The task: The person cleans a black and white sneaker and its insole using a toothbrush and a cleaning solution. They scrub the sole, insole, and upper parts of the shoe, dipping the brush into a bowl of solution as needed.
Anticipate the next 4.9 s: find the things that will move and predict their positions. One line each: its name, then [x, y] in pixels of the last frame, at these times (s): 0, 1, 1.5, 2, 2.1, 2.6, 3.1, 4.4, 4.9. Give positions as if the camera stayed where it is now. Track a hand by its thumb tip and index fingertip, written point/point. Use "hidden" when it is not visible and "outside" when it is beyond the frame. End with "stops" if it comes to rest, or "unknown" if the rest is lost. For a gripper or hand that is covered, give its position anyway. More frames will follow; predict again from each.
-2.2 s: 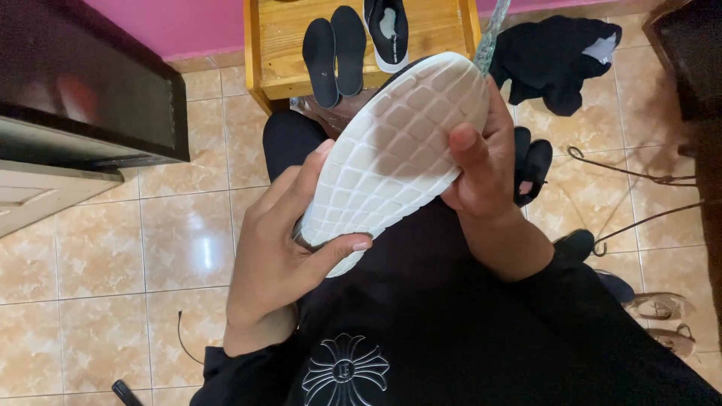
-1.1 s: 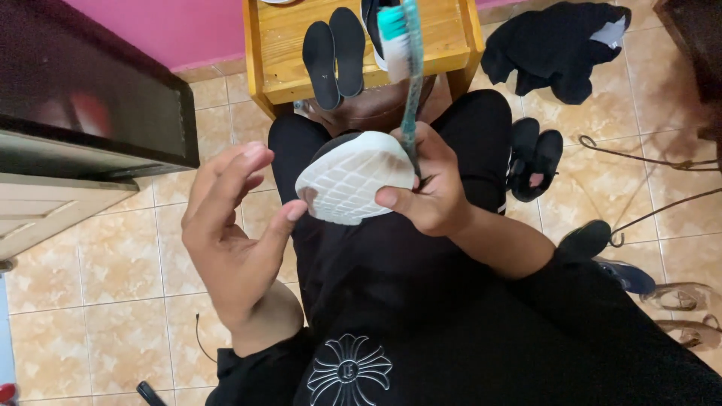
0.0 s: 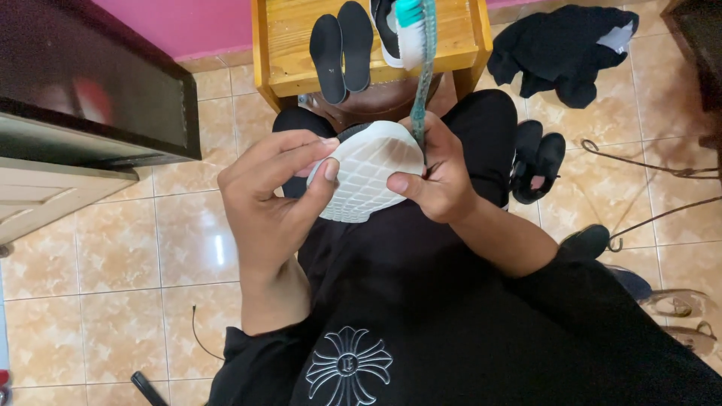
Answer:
black sneaker with white sole: [365, 171] [321, 162] [322, 162] [331, 162] [333, 160] [333, 161] [329, 149] [367, 86] [384, 61]
teal toothbrush: [425, 77] [372, 113] [356, 146] [379, 109] [367, 140] [371, 115] [453, 23] [426, 51] [450, 27]
left hand: [333, 157]/[331, 147] [331, 162]/[281, 113] [332, 158]/[288, 109] [342, 154]/[299, 106] [344, 154]/[303, 106] [344, 149]/[304, 106] [335, 140]/[298, 95] [313, 118]/[299, 84] [389, 158]/[336, 97]
right hand: [390, 180]/[395, 145] [413, 137]/[392, 115] [403, 167]/[378, 146] [426, 134]/[400, 111] [425, 156]/[389, 141] [417, 137]/[392, 118] [462, 62]/[464, 21] [411, 99]/[410, 94] [431, 71]/[422, 76]

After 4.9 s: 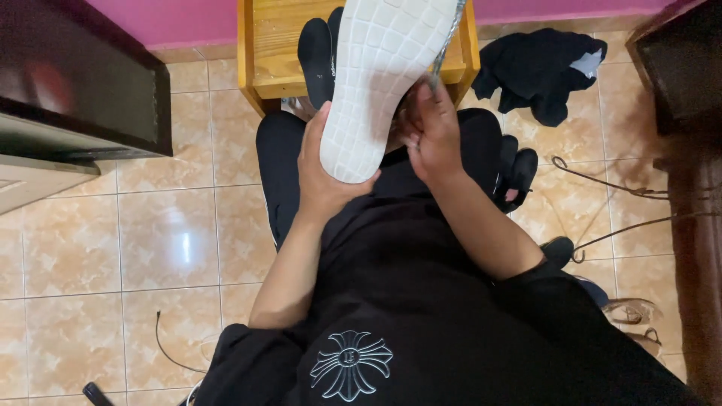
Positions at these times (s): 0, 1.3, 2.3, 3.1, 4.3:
black sneaker with white sole: [378, 73] [301, 71] [313, 74] [335, 78] [321, 4]
teal toothbrush: [446, 45] [359, 164] [368, 147] [378, 101] [489, 105]
left hand: [378, 172]/[326, 107] [342, 146]/[256, 93] [341, 149]/[272, 100] [348, 157]/[295, 95] [331, 109]/[267, 10]
right hand: [425, 87]/[415, 91] [382, 165]/[369, 153] [396, 158]/[389, 142] [406, 122]/[398, 111] [489, 124]/[481, 125]

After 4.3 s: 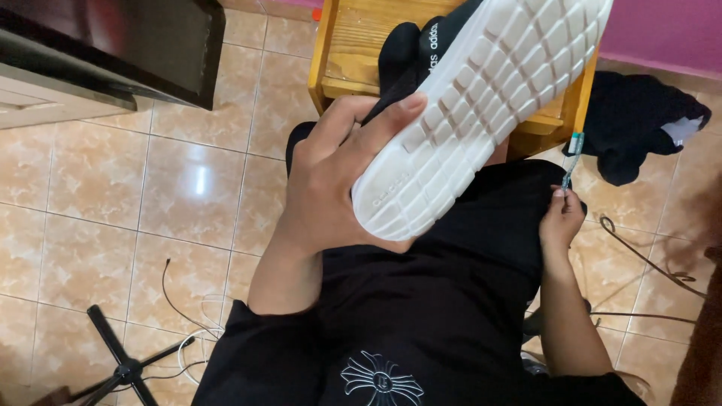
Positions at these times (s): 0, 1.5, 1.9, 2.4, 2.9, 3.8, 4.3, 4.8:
black sneaker with white sole: [474, 107] [379, 86] [401, 75] [422, 81] [434, 93] [579, 116] [534, 59] [534, 65]
teal toothbrush: [570, 169] [544, 172] [452, 162] [462, 172] [480, 180] [658, 75] [574, 16] [447, 80]
left hand: [435, 213]/[408, 104] [387, 186]/[367, 134] [390, 178]/[395, 147] [402, 204]/[425, 180] [410, 192]/[434, 183] [470, 214]/[511, 215] [382, 143]/[390, 139] [395, 139]/[401, 124]
right hand: [562, 190]/[552, 186] [545, 194]/[535, 185] [479, 186]/[472, 163] [474, 193]/[468, 174] [490, 199]/[487, 179] [622, 134]/[633, 124] [560, 46]/[572, 44] [430, 121]/[450, 121]

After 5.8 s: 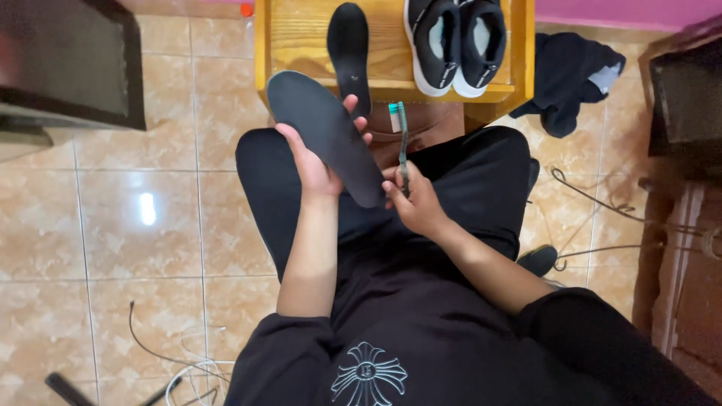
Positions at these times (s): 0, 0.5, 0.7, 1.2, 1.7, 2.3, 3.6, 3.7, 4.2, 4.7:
teal toothbrush: [403, 147] [366, 177] [372, 175] [366, 183] [407, 150] [454, 115] [389, 50] [389, 43] stops
black insole: [327, 135] [324, 197] [332, 201] [378, 230] [426, 239] [401, 221] [336, 144] [335, 140] [344, 137] [351, 140]
left hand: [275, 124]/[340, 97] [250, 174]/[311, 107] [251, 178]/[310, 106] [279, 175]/[340, 125] [320, 156]/[383, 131] [325, 141]/[370, 130] [291, 133]/[310, 119] [296, 131]/[319, 119] [309, 132]/[329, 121] [317, 132]/[337, 126]
right hand: [385, 181]/[399, 186] [389, 196]/[394, 199] [394, 198]/[393, 195] [386, 199]/[390, 187] [430, 168]/[438, 181] [439, 153]/[450, 158] [397, 94]/[400, 62] [393, 90]/[397, 54] [389, 91]/[389, 59] [386, 85]/[387, 59]

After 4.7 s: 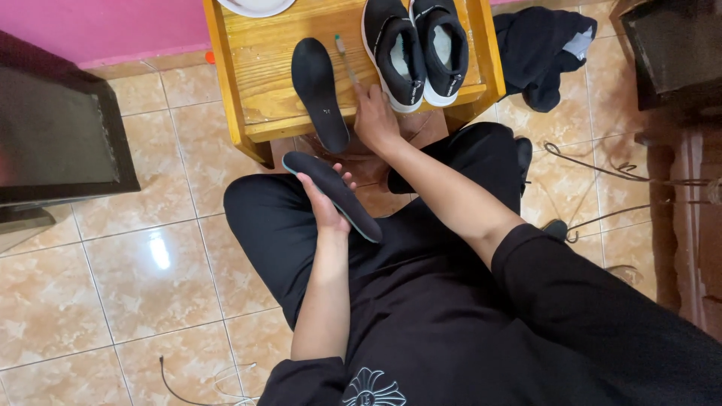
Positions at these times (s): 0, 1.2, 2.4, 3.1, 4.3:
black insole: [332, 195] [334, 192] [332, 189] [334, 190] [294, 128]
left hand: [302, 173]/[320, 160] [299, 169]/[341, 160] [296, 172]/[334, 160] [298, 173]/[335, 159] [274, 98]/[289, 104]

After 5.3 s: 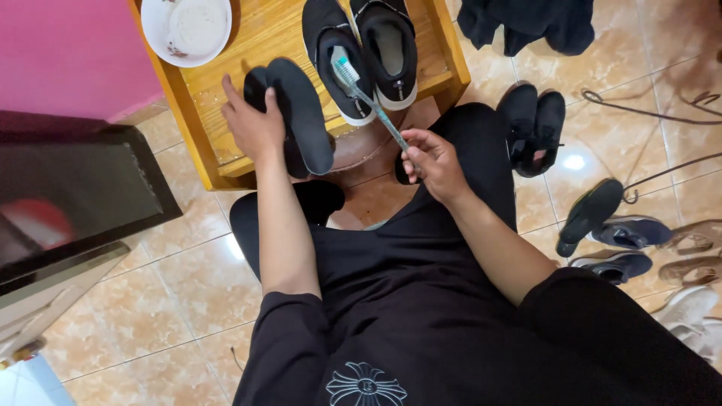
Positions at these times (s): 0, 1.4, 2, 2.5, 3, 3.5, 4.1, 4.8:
black sneaker with white sole: [338, 61] [338, 61] [338, 61] [338, 61] [338, 61] [339, 63] [286, 78] [207, 145]
teal toothbrush: [378, 111] [374, 111] [464, 75] [437, 93] [440, 93] [444, 98] [444, 93] [387, 96]
left hand: [268, 89]/[224, 76] [318, 131]/[296, 143] [287, 159]/[276, 150] [360, 195]/[356, 196] [370, 197]/[361, 181] [376, 129]/[333, 95] [308, 141]/[280, 132] [202, 223]/[225, 192]
right hand: [408, 149]/[403, 135] [408, 149]/[402, 132] [466, 121]/[465, 96] [430, 134]/[429, 118] [428, 133]/[427, 118] [428, 137]/[428, 122] [429, 131]/[429, 116] [386, 133]/[384, 128]

